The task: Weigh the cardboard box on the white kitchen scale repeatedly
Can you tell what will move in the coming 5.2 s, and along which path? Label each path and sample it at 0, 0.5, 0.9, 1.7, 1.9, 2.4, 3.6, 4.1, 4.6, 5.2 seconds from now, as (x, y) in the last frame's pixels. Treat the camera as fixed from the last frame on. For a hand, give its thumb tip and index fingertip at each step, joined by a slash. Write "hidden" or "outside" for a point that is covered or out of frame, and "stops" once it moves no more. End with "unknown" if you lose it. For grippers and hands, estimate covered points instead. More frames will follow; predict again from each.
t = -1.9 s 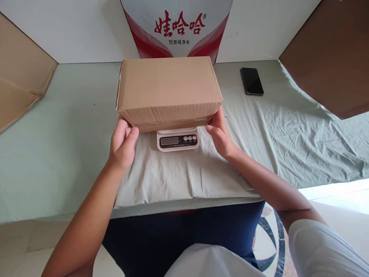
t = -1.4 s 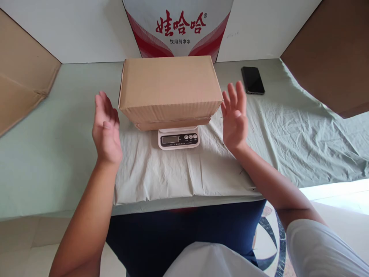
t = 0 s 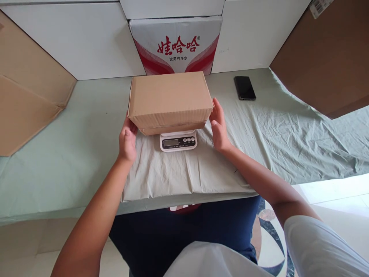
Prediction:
small brown cardboard box: (170, 103) (170, 103) (170, 103) (170, 103) (170, 103) (170, 103) (170, 103) (169, 103) (166, 92) (164, 75)
left hand: (124, 130)/(138, 114) (125, 130)/(139, 116) (122, 130)/(139, 115) (122, 132)/(141, 117) (121, 131)/(142, 119) (123, 131)/(141, 117) (122, 130)/(141, 116) (122, 134)/(140, 113) (121, 123)/(139, 106) (121, 81)/(141, 77)
right hand: (213, 123)/(213, 97) (212, 123)/(209, 98) (211, 124)/(207, 99) (209, 124)/(205, 99) (209, 124)/(205, 99) (207, 123)/(202, 101) (205, 124)/(200, 104) (204, 123)/(200, 100) (196, 113)/(197, 91) (186, 82)/(188, 71)

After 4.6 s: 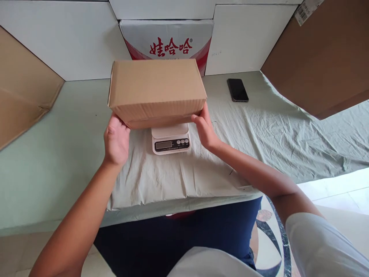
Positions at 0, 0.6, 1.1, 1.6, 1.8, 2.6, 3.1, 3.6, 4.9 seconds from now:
small brown cardboard box: (157, 93) (157, 76) (161, 81) (163, 83) (162, 83) (163, 84) (160, 77) (166, 91) (168, 103)
left hand: (108, 125)/(129, 107) (111, 81)/(133, 78) (122, 86)/(140, 84) (125, 85)/(143, 85) (119, 86)/(135, 83) (126, 84)/(141, 85) (123, 86)/(138, 84) (119, 113)/(138, 98) (124, 130)/(139, 111)
right hand: (189, 114)/(190, 92) (179, 83)/(182, 73) (180, 87)/(184, 78) (183, 88)/(185, 82) (187, 84)/(192, 78) (186, 85)/(182, 78) (184, 82)/(185, 71) (195, 106)/(195, 87) (195, 120)/(200, 96)

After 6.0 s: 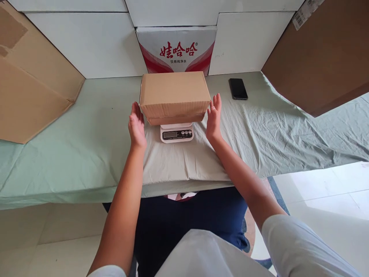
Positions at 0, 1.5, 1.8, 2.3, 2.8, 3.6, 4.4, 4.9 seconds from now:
left hand: (128, 117)/(138, 100) (125, 110)/(138, 98) (124, 110)/(139, 98) (125, 111)/(139, 98) (125, 109)/(139, 96) (128, 113)/(141, 99) (130, 114)/(142, 100) (133, 115)/(143, 99)
right hand: (212, 106)/(217, 91) (213, 103)/(209, 97) (213, 103)/(209, 97) (213, 103)/(210, 98) (213, 103)/(209, 98) (212, 103)/(207, 99) stops

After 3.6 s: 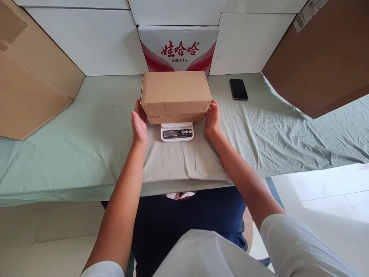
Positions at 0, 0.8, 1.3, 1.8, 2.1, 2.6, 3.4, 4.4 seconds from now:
small brown cardboard box: (175, 98) (175, 98) (175, 98) (175, 98) (173, 97) (173, 67) (173, 81) (173, 81)
left hand: (129, 111)/(142, 98) (131, 112)/(143, 98) (133, 113)/(144, 98) (140, 118)/(148, 100) (143, 118)/(149, 103) (138, 75)/(150, 71) (103, 86)/(116, 80) (142, 82)/(153, 83)
right hand: (213, 103)/(208, 99) (212, 103)/(207, 99) (212, 103)/(207, 100) (206, 107)/(202, 93) (202, 108)/(197, 94) (198, 73)/(194, 65) (213, 77)/(213, 73) (196, 80)/(190, 76)

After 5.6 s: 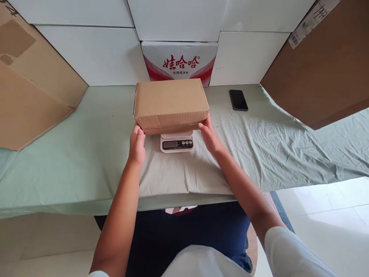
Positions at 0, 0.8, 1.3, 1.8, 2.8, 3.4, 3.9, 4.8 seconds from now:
left hand: (138, 129)/(148, 119) (141, 129)/(150, 121) (142, 129)/(151, 120) (135, 128)/(142, 113) (135, 128)/(143, 114) (137, 128)/(144, 114) (137, 128)/(144, 115) (138, 128)/(147, 115)
right hand: (198, 122)/(197, 101) (199, 125)/(199, 104) (197, 125)/(198, 105) (202, 122)/(205, 104) (204, 121)/(203, 109) (204, 120)/(202, 109) (204, 120)/(201, 111) (204, 120)/(200, 112)

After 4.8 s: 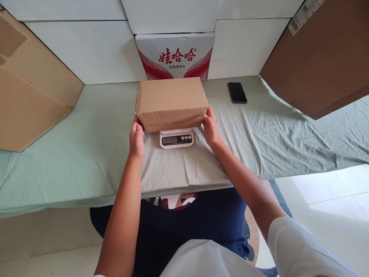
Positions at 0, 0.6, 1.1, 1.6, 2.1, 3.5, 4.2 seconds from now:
small brown cardboard box: (172, 105) (172, 105) (172, 105) (172, 105) (172, 105) (172, 87) (169, 84)
right hand: (202, 114)/(199, 106) (203, 114)/(199, 107) (202, 114)/(199, 108) (202, 114)/(200, 109) (202, 114)/(199, 108) (202, 101)/(198, 84) (189, 87)/(189, 77)

